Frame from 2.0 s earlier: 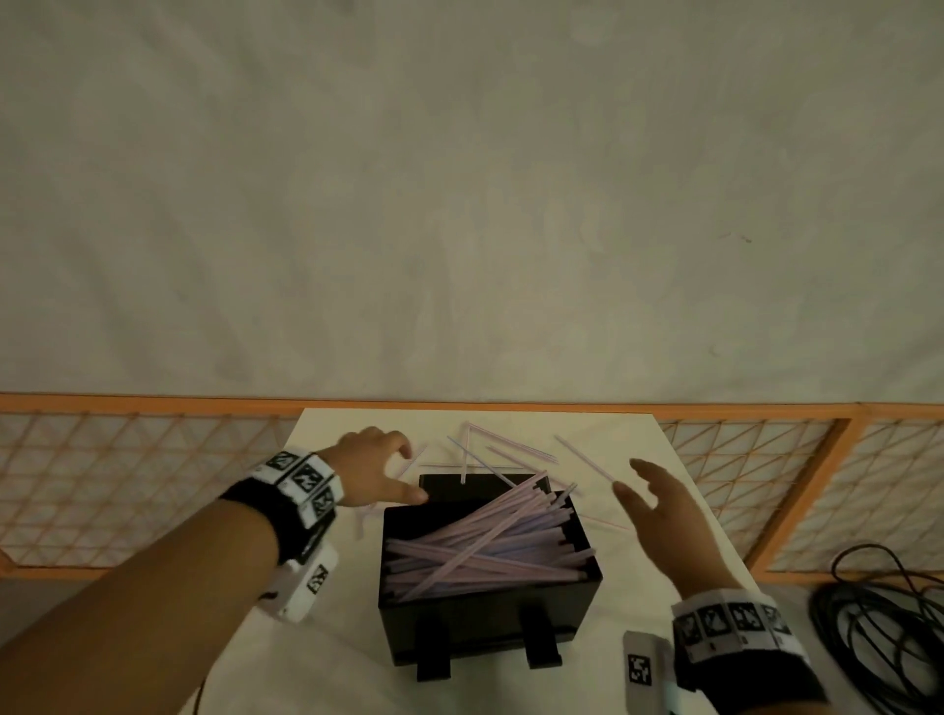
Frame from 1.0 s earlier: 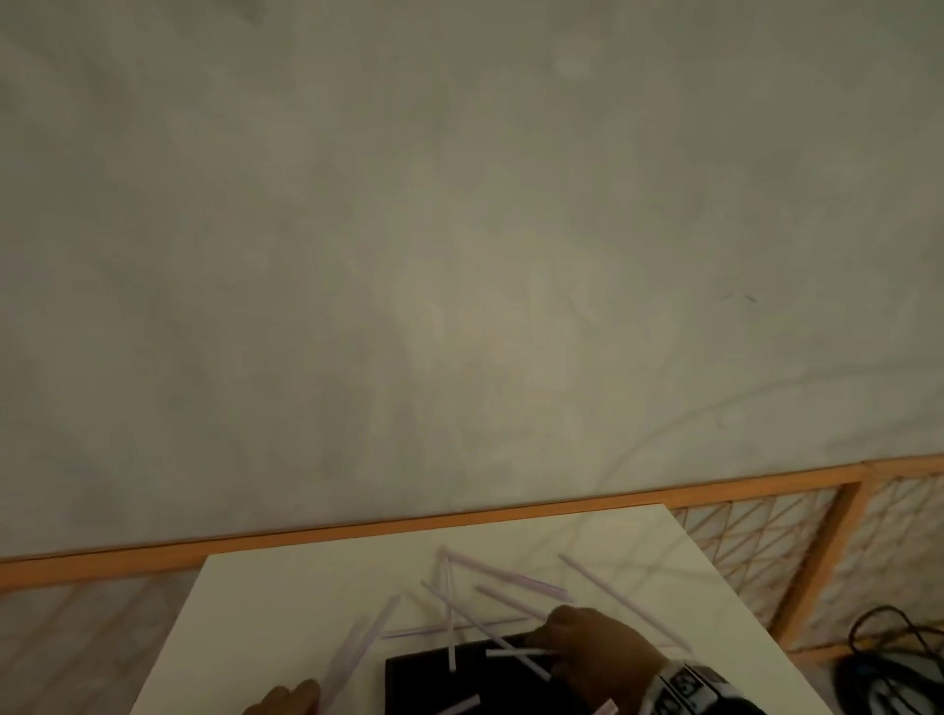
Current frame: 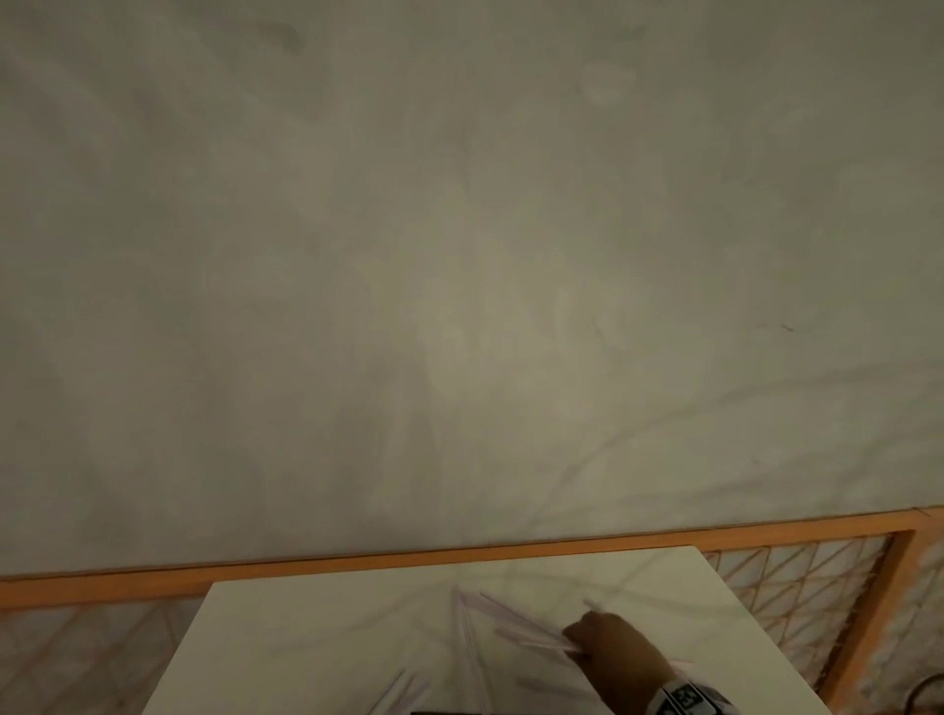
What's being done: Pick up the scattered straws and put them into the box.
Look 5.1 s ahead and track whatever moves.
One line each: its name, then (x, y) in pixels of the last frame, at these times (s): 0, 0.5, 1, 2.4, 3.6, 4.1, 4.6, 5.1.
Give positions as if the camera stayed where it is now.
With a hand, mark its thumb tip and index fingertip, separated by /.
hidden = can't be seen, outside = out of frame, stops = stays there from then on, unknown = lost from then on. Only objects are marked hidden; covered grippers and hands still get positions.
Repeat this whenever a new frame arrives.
small bunch of pink straws: hidden hidden hidden (614, 679) outside hidden hidden hidden
small bunch of lilac straws: hidden hidden hidden (526, 657) (501, 674) outside hidden hidden

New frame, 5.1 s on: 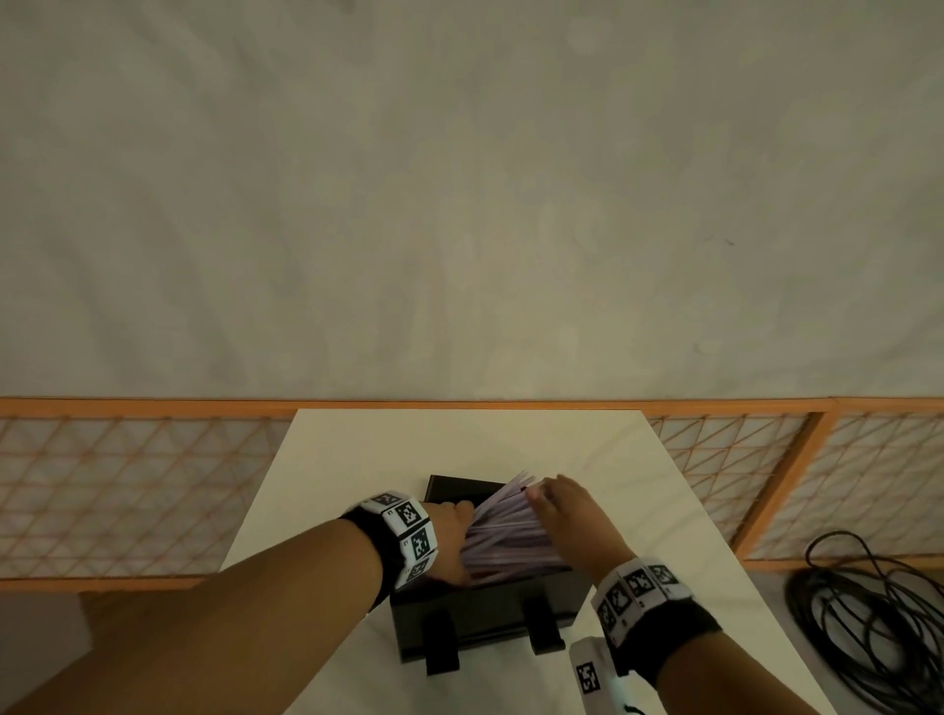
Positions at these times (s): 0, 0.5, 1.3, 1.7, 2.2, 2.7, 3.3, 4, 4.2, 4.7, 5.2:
large bundle of pink and purple straws: (501, 534) (498, 543) (513, 515) (500, 495) (494, 483) (491, 476) (495, 477) (498, 431) (496, 431) (490, 445) (499, 456)
left hand: (474, 583)/(463, 527) (461, 581)/(464, 531) (465, 548)/(472, 520) (465, 534)/(468, 499) (464, 527)/(467, 491) (464, 522)/(465, 490) (468, 527)/(471, 492) (474, 481)/(479, 444) (472, 484)/(476, 446) (466, 497)/(467, 457) (473, 508)/(474, 470)
right hand: (524, 480)/(535, 503) (520, 512)/(521, 506) (512, 622)/(517, 604) (497, 624)/(493, 593) (477, 627)/(484, 566) (485, 581)/(496, 537) (487, 582)/(495, 555) (534, 560)/(492, 530) (521, 571)/(484, 527) (487, 567)/(490, 547) (507, 622)/(507, 602)

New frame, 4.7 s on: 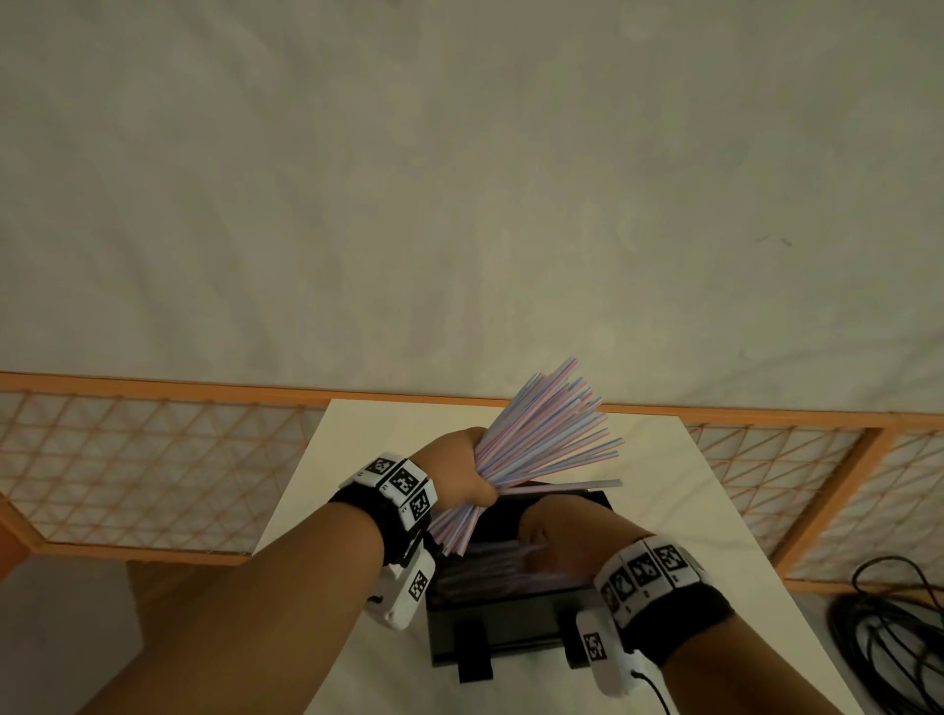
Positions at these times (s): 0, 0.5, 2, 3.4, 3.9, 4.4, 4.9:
large bundle of pink and purple straws: (524, 445) (533, 457) (530, 448) (537, 495) (538, 491) (537, 485) (542, 530)
single pale straw: hidden hidden hidden (723, 566) (704, 584) (579, 538) hidden
left hand: (497, 497)/(500, 456) (504, 509)/(506, 469) (502, 501)/(502, 462) (485, 529)/(493, 493) (492, 526)/(497, 492) (490, 522)/(495, 486) (499, 567)/(501, 511)
right hand: (516, 570)/(520, 549) (535, 627)/(535, 606) (505, 622)/(521, 562) (663, 514)/(660, 495) (704, 611)/(699, 610) (639, 559)/(625, 548) (616, 492)/(626, 481)

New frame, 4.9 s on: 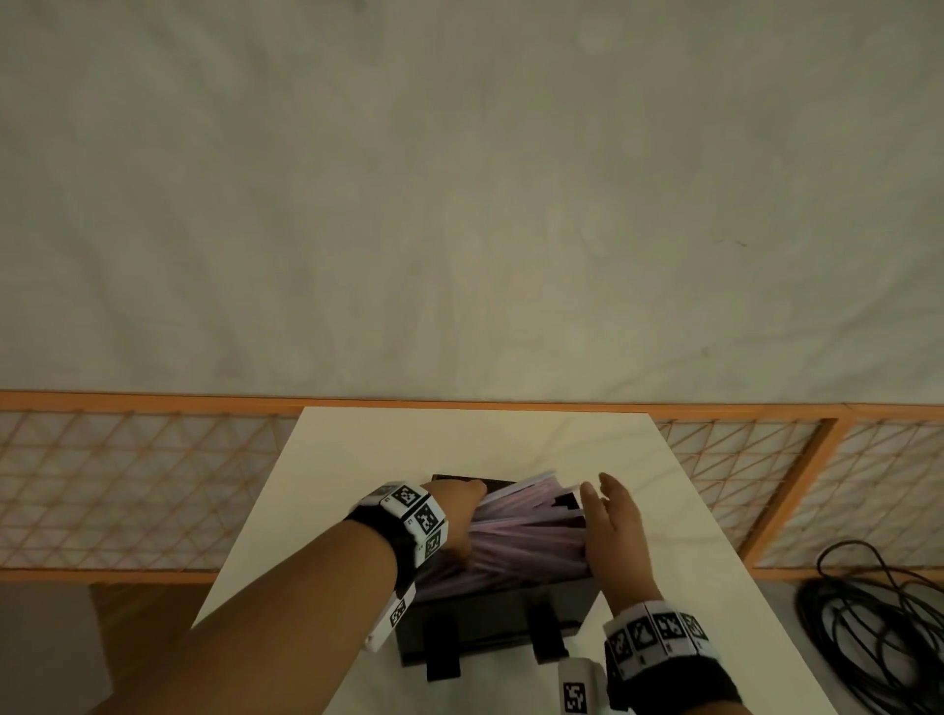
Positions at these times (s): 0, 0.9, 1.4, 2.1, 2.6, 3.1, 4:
large bundle of pink and purple straws: (513, 528) (485, 557) (468, 557) (475, 552) (513, 543) (516, 531) (502, 481)
left hand: (471, 567)/(474, 512) (450, 529)/(434, 488) (441, 567)/(425, 518) (445, 572)/(433, 498) (442, 577)/(457, 536) (444, 558)/(455, 534) (442, 524)/(456, 489)
right hand: (583, 488)/(594, 476) (555, 519)/(544, 516) (499, 558)/(505, 534) (507, 546)/(494, 495) (509, 630)/(508, 599) (504, 615)/(502, 586) (465, 625)/(467, 554)

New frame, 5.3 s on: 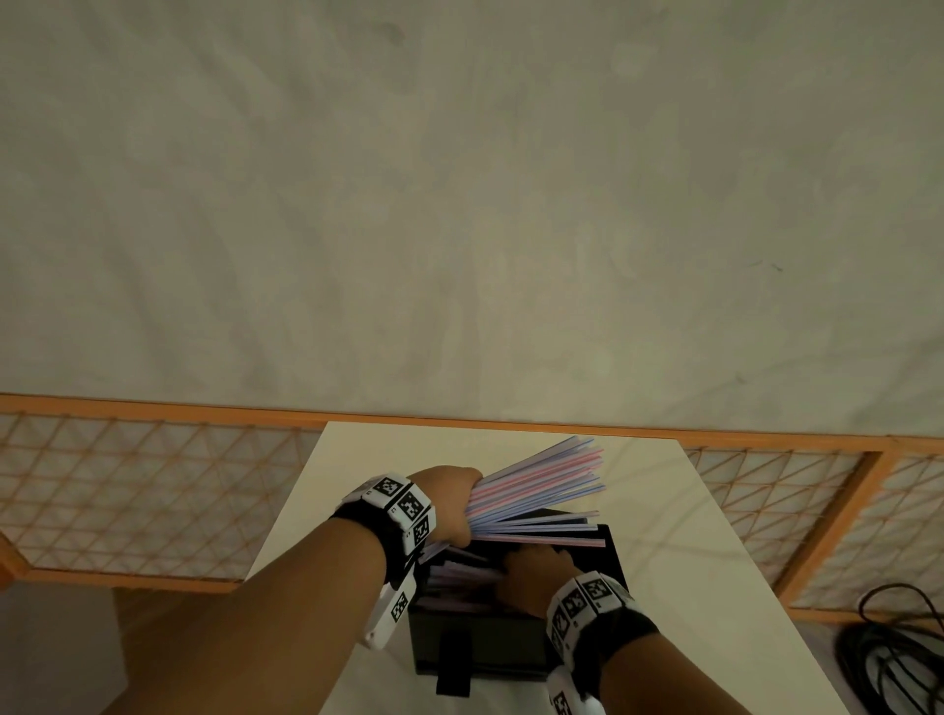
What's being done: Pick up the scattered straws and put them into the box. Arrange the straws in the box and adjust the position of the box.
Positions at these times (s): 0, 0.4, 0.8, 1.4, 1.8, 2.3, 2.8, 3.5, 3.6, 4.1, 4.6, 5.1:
black open box: (509, 612) (509, 612) (509, 612) (509, 612) (510, 608) (519, 609) (519, 609) (519, 609) (519, 609) (525, 609) (518, 615) (545, 505)
large bundle of pink and purple straws: (522, 489) (523, 490) (516, 480) (506, 464) (503, 464) (503, 456) (519, 459) (547, 519) (545, 547) (547, 577) (509, 567) (542, 448)
left hand: (465, 538)/(475, 501) (467, 536)/(477, 499) (461, 530)/(470, 493) (459, 519)/(465, 481) (454, 520)/(460, 482) (459, 516)/(464, 477) (473, 513)/(479, 479) (487, 545)/(498, 514) (488, 571)/(496, 532) (516, 589)/(498, 533) (452, 555)/(456, 516) outside
right hand: (501, 582)/(509, 572) (498, 587)/(507, 562) (487, 600)/(488, 582) (505, 577)/(503, 563) (506, 572)/(492, 532) (578, 489)/(569, 485) (624, 518)/(628, 513) (648, 529)/(639, 509) (656, 510)/(636, 497) (616, 549)/(604, 510) (536, 645)/(528, 596) (588, 506)/(590, 481)

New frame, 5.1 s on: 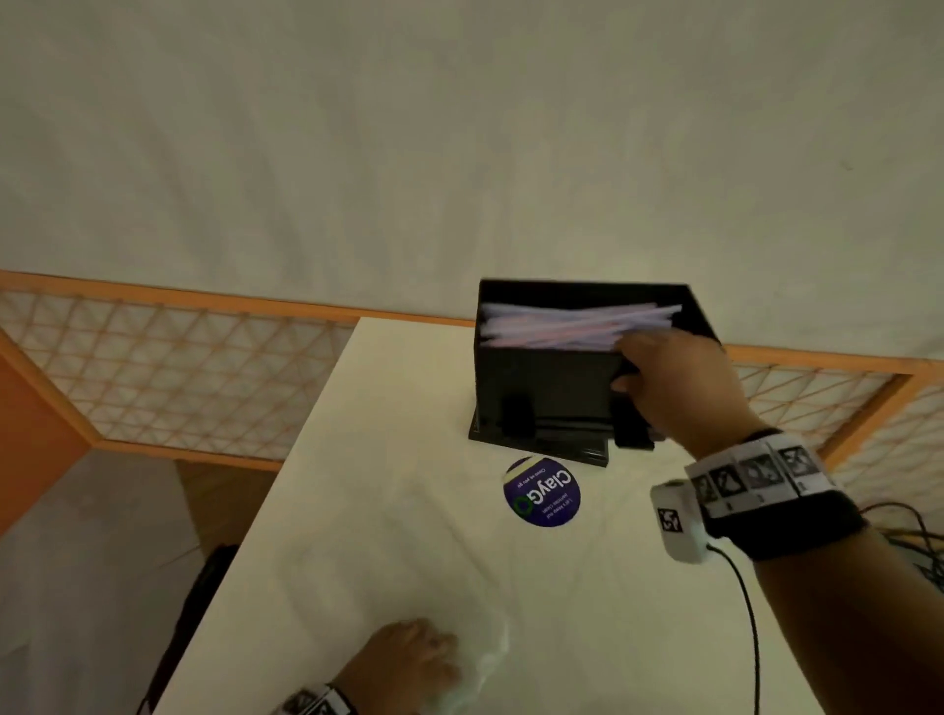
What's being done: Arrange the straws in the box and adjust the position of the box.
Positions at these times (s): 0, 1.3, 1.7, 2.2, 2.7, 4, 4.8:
black open box: (578, 366) (519, 489) stops
large bundle of pink and purple straws: (575, 326) (529, 468) (527, 477) (526, 474) (518, 479) (519, 462) (528, 438)
left hand: (431, 697)/(439, 676) (501, 491)/(498, 451) (488, 491)/(493, 459) (487, 498)/(488, 450) (469, 494)/(481, 464) (484, 482)/(489, 440) (496, 457)/(491, 465)
right hand: (615, 379)/(619, 358) (577, 471)/(571, 440) (559, 483)/(554, 447) (566, 497)/(551, 436) (553, 491)/(552, 471) (557, 486)/(547, 484) (537, 532)/(540, 515)

